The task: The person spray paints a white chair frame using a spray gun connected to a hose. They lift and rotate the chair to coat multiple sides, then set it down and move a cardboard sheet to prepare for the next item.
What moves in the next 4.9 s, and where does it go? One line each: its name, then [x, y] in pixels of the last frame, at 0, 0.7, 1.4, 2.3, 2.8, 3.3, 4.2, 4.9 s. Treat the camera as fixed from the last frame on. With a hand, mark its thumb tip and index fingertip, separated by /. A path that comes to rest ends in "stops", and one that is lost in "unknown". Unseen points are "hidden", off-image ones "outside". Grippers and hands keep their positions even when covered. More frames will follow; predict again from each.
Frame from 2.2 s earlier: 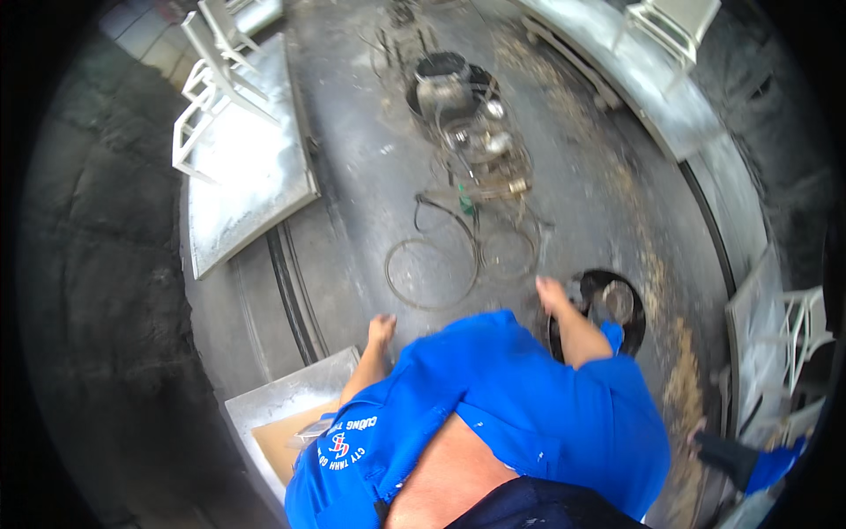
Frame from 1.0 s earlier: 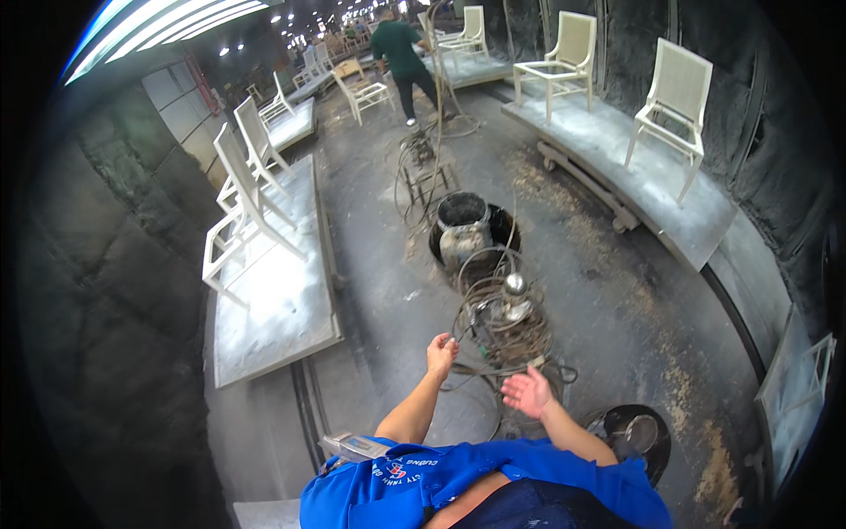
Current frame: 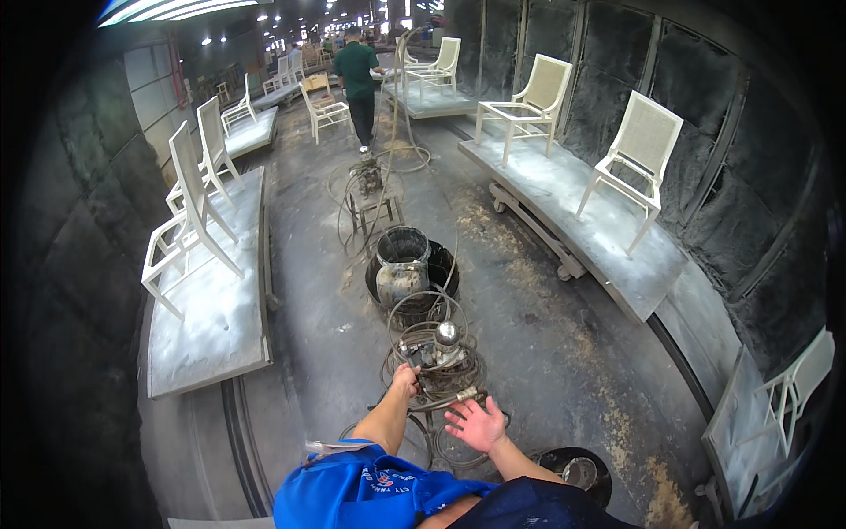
metal spray gun: [412, 357] [399, 334] [287, 488] outside outside outside hidden hidden
spray gun hose: [456, 398] [464, 401] outside outside outside outside outside hidden
left hand: [418, 367]/[411, 363] [413, 344]/[406, 337] [333, 447]/[328, 429] outside outside [434, 523]/[420, 511] outside outside
right hand: [491, 396]/[458, 397] [462, 408]/[453, 383] [327, 470]/[306, 420] outside outside/[278, 516] [333, 476]/[305, 448] outside outside

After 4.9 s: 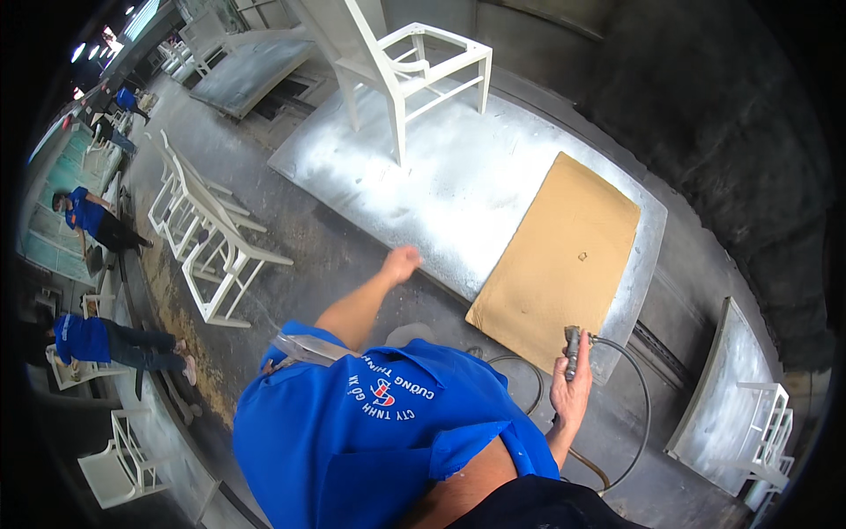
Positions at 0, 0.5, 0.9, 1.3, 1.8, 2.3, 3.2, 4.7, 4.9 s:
metal spray gun: [572, 350] [518, 298] [471, 258] [469, 150] [442, 110] [406, 72] [418, 77] [468, 76] [453, 84]
spray gun hose: [621, 476] [547, 422] [444, 419] [440, 288] [414, 247] [421, 204] [421, 208] [553, 184] [556, 183]
white cane-back chair frame: [390, 66] [384, 49] [383, 53] [365, 74] [351, 63] [347, 57] [351, 53] [380, 70] [387, 71]
left hand: [421, 259]/[415, 254] [370, 2]/[331, 3] [365, 5]/outside [334, 47]/[307, 31] [266, 17]/outside [259, 21]/outside [260, 30]/outside [229, 20]/[276, 1] [243, 11]/[276, 4]
right hand: [562, 357]/[585, 331] [504, 300]/[532, 287] [459, 258]/[488, 248] [453, 162]/[482, 136] [424, 112]/[450, 95] [389, 75]/[412, 60] [402, 81]/[424, 65] [455, 74]/[467, 69] [441, 82]/[447, 75]

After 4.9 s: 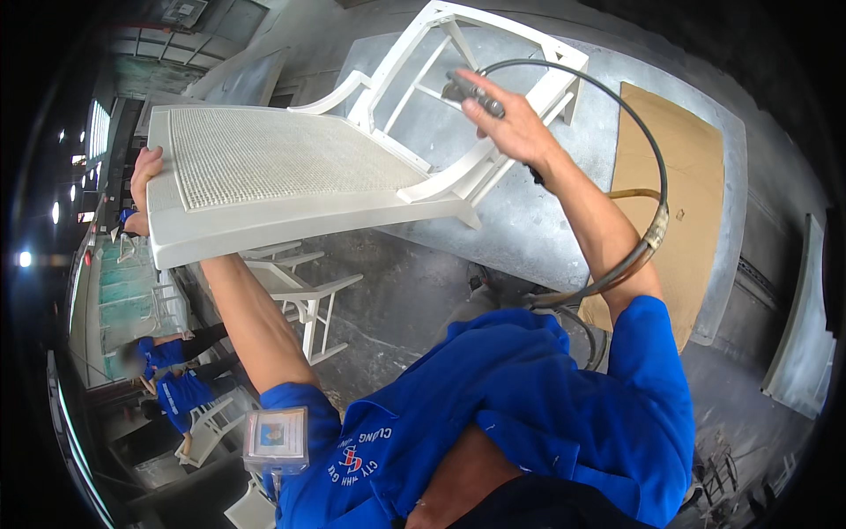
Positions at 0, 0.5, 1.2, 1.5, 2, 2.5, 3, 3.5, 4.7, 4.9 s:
metal spray gun: [473, 94] [522, 61] [683, 234] [666, 260] [643, 325] [457, 149] [385, 113] [422, 179] [531, 445] [563, 443]
spray gun hose: [656, 230] [676, 251] [675, 405] [646, 422] [545, 471] [439, 375] [424, 311] [374, 385] [525, 525] [566, 520]
white cane-back chair frame: [373, 156] [371, 147] [448, 157] [482, 106] [502, 77] [543, 77] [540, 91] [545, 87] [537, 77] [535, 74]
left hand: [133, 222]/[160, 160] [156, 193]/[165, 150] [182, 152]/[180, 145] unknown
right hand: [457, 105]/[456, 77] [502, 66]/[509, 38] [689, 236]/[694, 211] [675, 264]/[683, 238] [639, 340]/[671, 312] [442, 158]/[465, 121] [369, 120]/[389, 88] [408, 179]/[435, 150] [521, 439]/[555, 440] [552, 439]/[586, 437]

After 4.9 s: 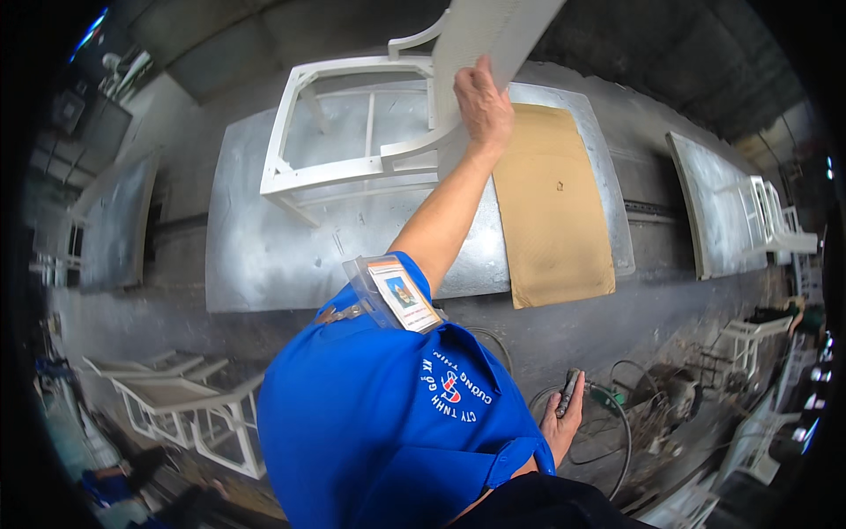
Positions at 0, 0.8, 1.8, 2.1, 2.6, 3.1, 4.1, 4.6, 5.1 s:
metal spray gun: [568, 393] [586, 277] hidden hidden hidden hidden [669, 279] [670, 257] [693, 282]
spray gun hose: [625, 443] [686, 360] [553, 240] [524, 251] [604, 302] [721, 392] [729, 317] [724, 278] [740, 325]
white cane-back chair frame: [403, 112] [408, 155] [294, 183] [298, 171] [397, 168] [574, 239] [575, 232] [576, 197] [568, 181]
left hand: [507, 92]/[484, 56] [440, 246]/[405, 236] [84, 221]/[95, 219] [105, 198]/[105, 191] [114, 71]/[126, 75] [436, 21]/[417, 28] [525, 114]/[510, 121] [569, 226]/[541, 198] [545, 159]/[535, 162]
right hand: [557, 396]/[584, 375] [579, 289]/[582, 257] [437, 230]/[434, 202] [443, 228]/[442, 205] [526, 254]/[525, 235] [675, 331]/[671, 310] [684, 282]/[680, 275] [679, 225]/[674, 224] [716, 251]/[715, 243]

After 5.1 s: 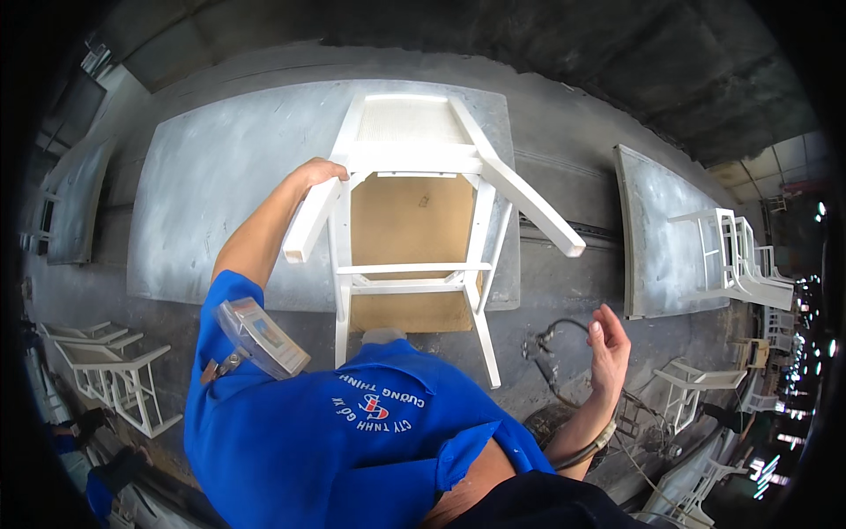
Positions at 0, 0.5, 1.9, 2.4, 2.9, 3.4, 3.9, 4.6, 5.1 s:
metal spray gun: [542, 357] [530, 415] [603, 368] [759, 213] [496, 4] outside [421, 78] [408, 109] [418, 109]
spray gun hose: [604, 436] [597, 472] [605, 501] [618, 465] [545, 315] [517, 259] [517, 261] [489, 244] [487, 245]
left hand: [346, 178]/[344, 180] [301, 190]/[300, 193] [530, 521]/[545, 517] [472, 415]/[476, 405] [407, 392]/[405, 384] [403, 367]/[406, 354] [391, 370]/[392, 360] [378, 361]/[378, 353] [376, 363]/[377, 354]
right hand: [592, 323]/[603, 307] [599, 364]/[614, 348] [599, 355]/[594, 363] [795, 218]/[782, 154] outside outside [401, 78]/[416, 61] [393, 111]/[407, 98] [402, 110]/[419, 100]

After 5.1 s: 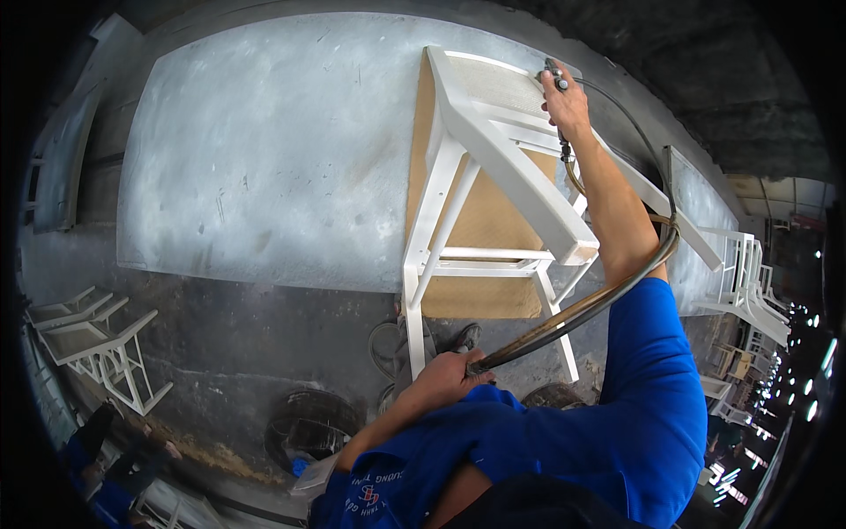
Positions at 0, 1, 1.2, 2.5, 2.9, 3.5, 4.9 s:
metal spray gun: [555, 77] [564, 76] [548, 70] [741, 382] [666, 318] [651, 325] [672, 338]
spray gun hose: [641, 268] [643, 272] [634, 278] [659, 468] [657, 444] [648, 458] [665, 435]
left hand: [494, 374]/[479, 356] [483, 386]/[468, 364] [480, 388]/[465, 366] [556, 413]/[556, 407] [563, 425]/[561, 421] [544, 427]/[540, 421] [585, 417]/[586, 411]
right hand: [542, 72]/[553, 65] [553, 71]/[564, 65] [535, 62]/[545, 55] [747, 409]/[742, 364] [661, 329]/[670, 293] [642, 337]/[655, 294] [670, 344]/[676, 318]

